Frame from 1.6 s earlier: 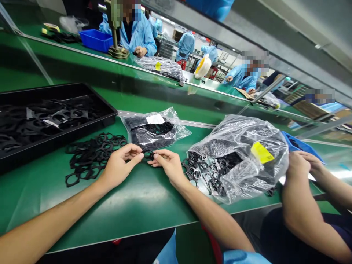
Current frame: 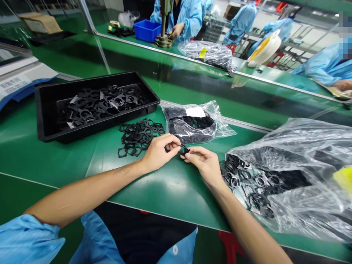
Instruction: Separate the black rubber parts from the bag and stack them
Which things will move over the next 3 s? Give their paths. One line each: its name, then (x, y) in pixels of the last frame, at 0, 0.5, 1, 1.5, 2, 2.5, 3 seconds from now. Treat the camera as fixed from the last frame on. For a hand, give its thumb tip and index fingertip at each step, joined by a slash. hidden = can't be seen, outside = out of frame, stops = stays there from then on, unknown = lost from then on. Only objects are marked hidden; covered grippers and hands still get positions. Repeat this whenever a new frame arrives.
left hand: (179, 146)/(179, 147) (179, 145)/(179, 146) (182, 146)/(179, 147) (181, 145)/(180, 147) (183, 147)/(180, 149) (181, 149)/(186, 149) (182, 147)/(184, 147)
right hand: (184, 153)/(187, 150) (184, 153)/(186, 149) (185, 151)/(188, 151) (187, 151)/(188, 149) (186, 151)/(191, 153) (190, 148)/(192, 145) (188, 154)/(189, 152)

